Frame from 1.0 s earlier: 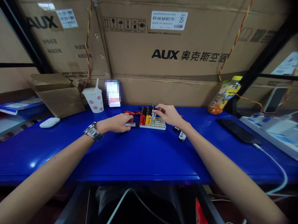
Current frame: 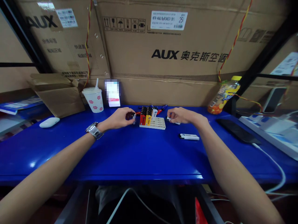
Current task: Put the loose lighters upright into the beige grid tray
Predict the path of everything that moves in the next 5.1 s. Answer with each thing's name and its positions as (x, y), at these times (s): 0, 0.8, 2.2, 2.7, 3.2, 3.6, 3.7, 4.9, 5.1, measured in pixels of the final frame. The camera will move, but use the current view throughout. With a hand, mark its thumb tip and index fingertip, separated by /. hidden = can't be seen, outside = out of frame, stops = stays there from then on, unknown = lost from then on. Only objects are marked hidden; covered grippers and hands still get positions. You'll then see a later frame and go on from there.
white lighter: (133, 117) (131, 107) (132, 114) (132, 112) (132, 112) (140, 116) (140, 119) (154, 118) (154, 119)
white lighter: (174, 121) (165, 105) hidden (158, 107) (153, 115) hidden hidden hidden hidden
left hand: (135, 120)/(136, 117) (135, 109)/(133, 111) (138, 115)/(130, 120) (140, 111)/(131, 118) (140, 111)/(130, 118) (144, 119)/(140, 119) (146, 121)/(142, 119) (142, 115)/(139, 112) (142, 116)/(140, 112)
right hand: (172, 121)/(169, 119) (164, 96)/(163, 109) unknown

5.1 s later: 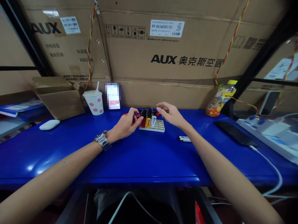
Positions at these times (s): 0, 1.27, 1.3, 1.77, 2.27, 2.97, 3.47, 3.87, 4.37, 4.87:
white lighter: (185, 139) (188, 139) (188, 139) (171, 121) (170, 105) (166, 111) (166, 111) (164, 108) (154, 123) (153, 124)
left hand: (142, 118)/(139, 115) (142, 119)/(140, 117) (142, 119)/(140, 117) (142, 118)/(140, 117) (141, 118)/(140, 117) (142, 118)/(140, 117) (142, 118)/(140, 117) (140, 117)/(140, 116) (135, 115)/(134, 115) (130, 118)/(132, 115)
right hand: (156, 109)/(155, 108) (184, 140)/(180, 133) (185, 140)/(180, 133) (167, 118)/(170, 119) (165, 102)/(167, 105) (167, 100)/(165, 112) (168, 101)/(164, 112) (160, 106)/(163, 108) (155, 119)/(158, 118) unknown

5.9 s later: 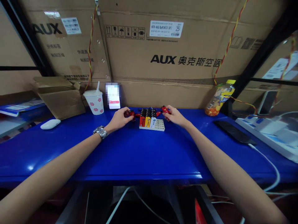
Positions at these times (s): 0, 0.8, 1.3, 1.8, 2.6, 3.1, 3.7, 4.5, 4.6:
red lighter: (166, 110) (167, 112) (169, 111) (169, 111) (158, 114) hidden hidden hidden hidden
red lighter: (129, 113) (130, 115) (129, 113) (128, 112) (129, 113) (139, 116) (163, 110) (158, 117) (158, 117)
left hand: (133, 117)/(130, 114) (133, 106)/(129, 116) (136, 114)/(129, 118) (136, 110)/(127, 117) (137, 111)/(129, 118) (142, 118)/(138, 112) (132, 113)/(134, 113) (137, 119)/(134, 118) (136, 119)/(134, 119)
right hand: (162, 113)/(164, 112) (166, 102)/(166, 114) (171, 103)/(168, 112) (172, 100)/(164, 111) (156, 113)/(154, 112) (148, 112)/(147, 110) (166, 105)/(167, 105) (161, 115)/(157, 112) (161, 116)/(157, 115)

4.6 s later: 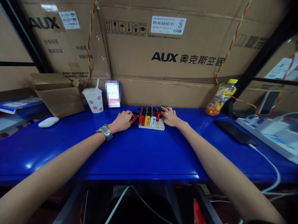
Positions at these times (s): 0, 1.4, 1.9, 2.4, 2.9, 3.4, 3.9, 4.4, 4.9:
red lighter: (162, 112) (171, 106) (173, 105) (172, 105) (165, 113) (158, 117) hidden hidden hidden
red lighter: (136, 116) (128, 111) (128, 110) (128, 110) (128, 109) (128, 109) (142, 120) (160, 119) (158, 120)
left hand: (136, 118)/(134, 118) (134, 102)/(129, 110) (136, 110)/(130, 113) (136, 110)/(130, 112) (135, 106)/(129, 111) (137, 107)/(131, 112) (149, 123)/(144, 113) (137, 111)/(136, 110) (146, 121)/(140, 109)
right hand: (161, 116)/(157, 114) (169, 98)/(169, 106) (179, 95)/(172, 107) (177, 96)/(172, 107) (161, 106)/(162, 110) (159, 110)/(159, 107) (145, 114)/(146, 115) (160, 113)/(163, 114) (161, 105)/(161, 108)

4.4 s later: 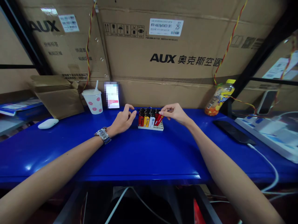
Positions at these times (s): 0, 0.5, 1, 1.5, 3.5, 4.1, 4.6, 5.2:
beige grid tray: (151, 126) (151, 126) (150, 136) (148, 145) (145, 124) stops
white lighter: (152, 123) (152, 123) (150, 133) (143, 143) (146, 120) stops
red lighter: (158, 119) (157, 120) (157, 132) (153, 142) (151, 118) hidden hidden hidden
red lighter: hidden hidden (152, 115) (151, 118) (161, 110) (152, 117) (149, 122) (149, 122)
left hand: (135, 112)/(135, 111) (145, 122)/(139, 110) (139, 135)/(146, 118) (132, 140)/(144, 125) (136, 125)/(137, 110) (137, 126)/(136, 110) (136, 126)/(137, 110) (134, 127)/(137, 111)
right hand: (159, 114)/(161, 114) (160, 105)/(160, 108) (161, 112)/(159, 112) (151, 119)/(150, 117) (161, 104)/(161, 109) (153, 111)/(155, 112) (161, 109)/(161, 110) (161, 110)/(160, 112)

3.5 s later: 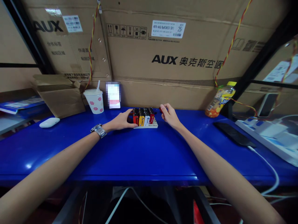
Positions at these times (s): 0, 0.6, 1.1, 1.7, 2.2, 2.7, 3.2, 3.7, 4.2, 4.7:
red lighter: (162, 111) (153, 118) (150, 122) stops
blue lighter: hidden hidden hidden hidden (165, 114) (164, 107) (166, 110) (166, 111) (161, 111) (155, 115)
right hand: (162, 104)/(162, 110) (155, 112)/(156, 113) (162, 109)/(161, 110) (161, 111)/(161, 112) (167, 119)/(163, 115) (163, 112)/(163, 111) (167, 103)/(165, 112) (167, 105)/(164, 112) (160, 102)/(159, 109) (153, 111)/(156, 116)

